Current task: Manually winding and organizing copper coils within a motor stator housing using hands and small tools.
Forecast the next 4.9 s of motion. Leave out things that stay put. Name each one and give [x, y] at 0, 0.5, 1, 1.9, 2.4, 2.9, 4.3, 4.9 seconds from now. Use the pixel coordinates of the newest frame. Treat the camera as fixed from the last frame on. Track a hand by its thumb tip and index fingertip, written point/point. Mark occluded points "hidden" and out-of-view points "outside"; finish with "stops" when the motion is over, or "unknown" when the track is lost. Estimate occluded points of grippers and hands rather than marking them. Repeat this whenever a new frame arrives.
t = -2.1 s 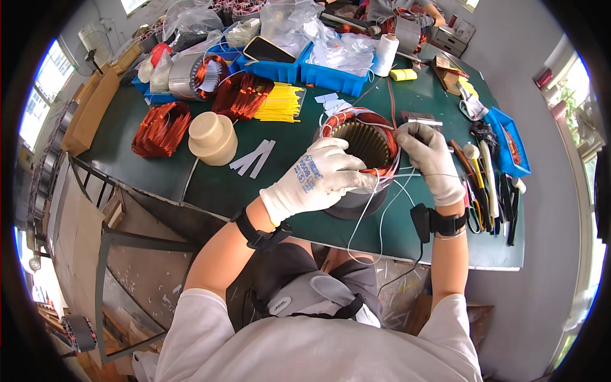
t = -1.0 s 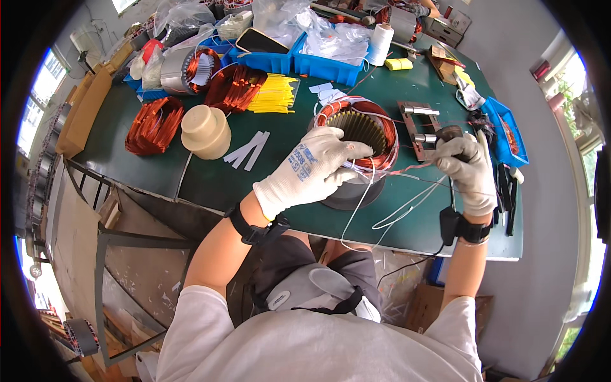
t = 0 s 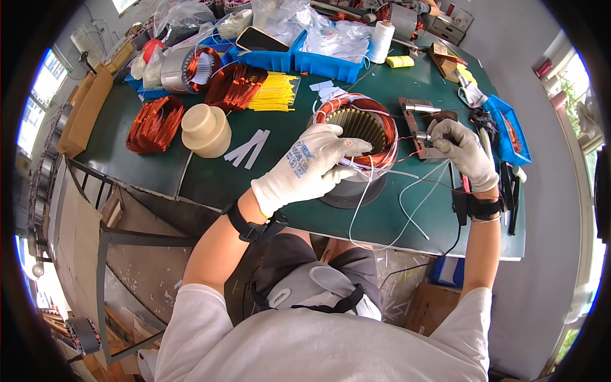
left hand: [349, 176]/[365, 150] [347, 174]/[369, 139] [350, 174]/[369, 139] [352, 172]/[357, 130] [355, 171]/[364, 164] [348, 169]/[368, 165] [342, 173]/[359, 172] [343, 174]/[359, 172]
right hand: [435, 143]/[434, 140] [425, 149]/[425, 148] [397, 168]/[397, 161] [376, 119]/[360, 121] [418, 143]/[406, 131] [377, 171]/[377, 158] [416, 127]/[411, 122] [413, 140]/[395, 133]

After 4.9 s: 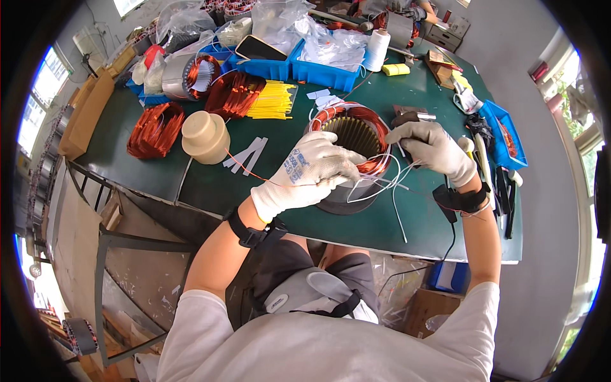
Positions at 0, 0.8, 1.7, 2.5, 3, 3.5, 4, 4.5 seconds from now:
left hand: [338, 180]/[353, 178] [338, 180]/[351, 178] [345, 176]/[355, 171] [343, 177]/[364, 160] [340, 177]/[362, 157] [341, 176]/[358, 177] [342, 175]/[359, 166] [341, 175]/[359, 159]
right hand: [406, 146]/[388, 140] [417, 144]/[406, 157] [406, 154]/[394, 161] [402, 147]/[389, 137] [391, 160]/[385, 145] [372, 171]/[369, 159] [377, 165]/[373, 159] [373, 168]/[370, 161]

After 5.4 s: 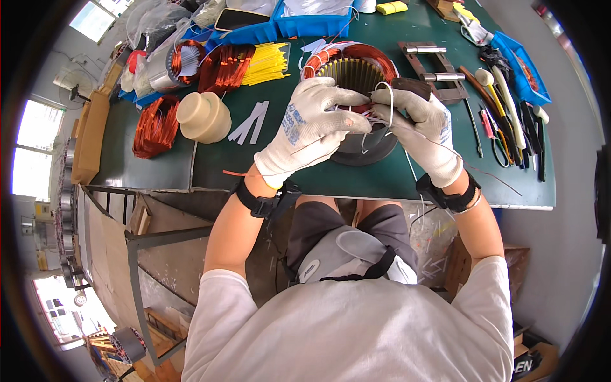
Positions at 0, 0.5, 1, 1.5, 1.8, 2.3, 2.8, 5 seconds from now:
white lacing cord: [409, 160] [409, 160] [409, 160] [409, 160] [409, 160] [410, 154] [360, 166] [368, 142]
left hand: [349, 128]/[363, 122] [353, 128]/[363, 121] [343, 127]/[370, 122] [345, 123]/[368, 120] [346, 122]/[368, 120] [346, 122]/[369, 121] [347, 122]/[369, 118] [345, 122]/[343, 110]
right hand: [380, 110]/[378, 93] [380, 104]/[384, 104] [384, 108]/[385, 106] [390, 121]/[380, 102] [382, 102]/[371, 96] [368, 163]/[370, 158] [351, 195]/[349, 189] [371, 154]/[370, 172]

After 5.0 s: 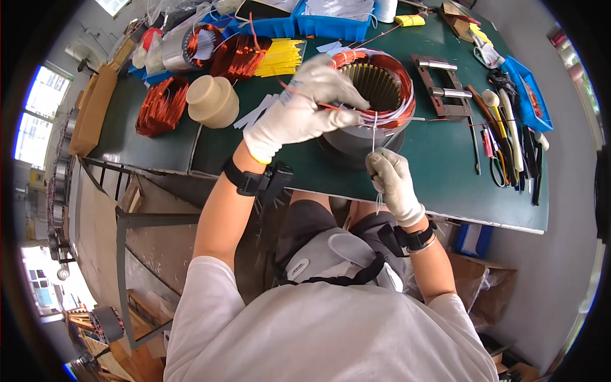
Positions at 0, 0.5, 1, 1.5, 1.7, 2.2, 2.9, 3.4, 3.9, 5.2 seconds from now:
motor stator with copper windings: [368, 101] [359, 109] [359, 109] [368, 102] [368, 102] [367, 100] [369, 97] [362, 97] [367, 98] [367, 98]
white lacing cord: [374, 145] [372, 145] [372, 146] [376, 148] [386, 149] [432, 149] [380, 157] [386, 167] [387, 141] [385, 188]
left hand: [355, 122]/[354, 111] [295, 103]/[303, 101] [289, 138]/[253, 114] [373, 126]/[377, 111] [370, 129]/[375, 113] [378, 130]/[374, 111] [377, 124]/[336, 54] [373, 125]/[321, 85] [370, 125]/[388, 93] [366, 128]/[380, 111]
right hand: [374, 158]/[372, 175] [370, 152]/[366, 168] [369, 151]/[365, 167] [373, 154]/[369, 167] [386, 155]/[381, 170] [469, 147]/[448, 142] [393, 161]/[379, 142] [394, 141]/[367, 105] [414, 160]/[408, 152] [443, 236]/[444, 222]

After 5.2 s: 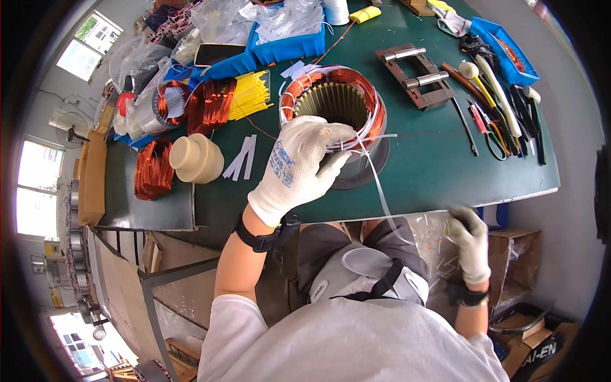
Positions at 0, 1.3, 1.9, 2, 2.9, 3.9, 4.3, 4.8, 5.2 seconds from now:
white lacing cord: [383, 199] [357, 183] [361, 192] [361, 196] [354, 205] [355, 206] [361, 206] stops
left hand: [341, 153]/[348, 134] [334, 161]/[357, 147] [339, 163]/[354, 148] [356, 165]/[354, 115] [298, 162]/[296, 157] [262, 138]/[257, 134] [330, 180]/[327, 161] [339, 153]/[352, 136] [319, 161]/[324, 149]
right hand: [453, 230]/[452, 215] [346, 212]/[342, 199] [364, 186]/[355, 191] [362, 182]/[350, 186] [370, 181]/[361, 186] [372, 180]/[361, 185] [369, 181]/[360, 186] [366, 181]/[357, 184] [364, 182]/[355, 185]

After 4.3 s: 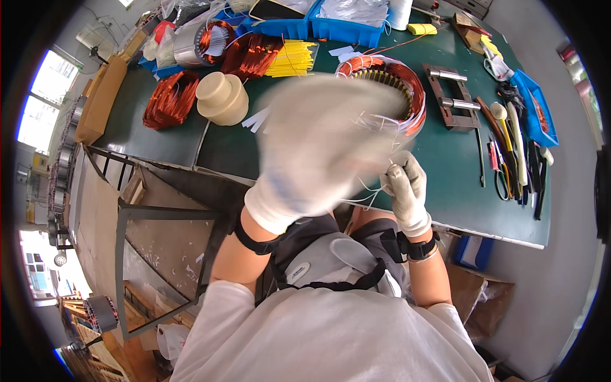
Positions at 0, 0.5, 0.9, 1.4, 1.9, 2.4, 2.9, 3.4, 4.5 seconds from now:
white lacing cord: [374, 191] [378, 190] [378, 187] [409, 187] [405, 163] [400, 182] [366, 194] hidden [454, 199]
left hand: [373, 145]/[384, 122] [375, 131]/[393, 120] [354, 133]/[365, 122] [386, 140]/[402, 111] [395, 151]/[393, 116] [389, 138]/[393, 122] [392, 151]/[389, 127] [383, 156]/[385, 148] [392, 140]/[402, 127]
right hand: [389, 169]/[378, 172] [388, 169]/[378, 169] [386, 168]/[376, 169] [442, 134]/[423, 145] [423, 180]/[401, 185] [444, 174]/[437, 148] [399, 181]/[395, 163] [419, 140]/[399, 114] [520, 265]/[522, 255]

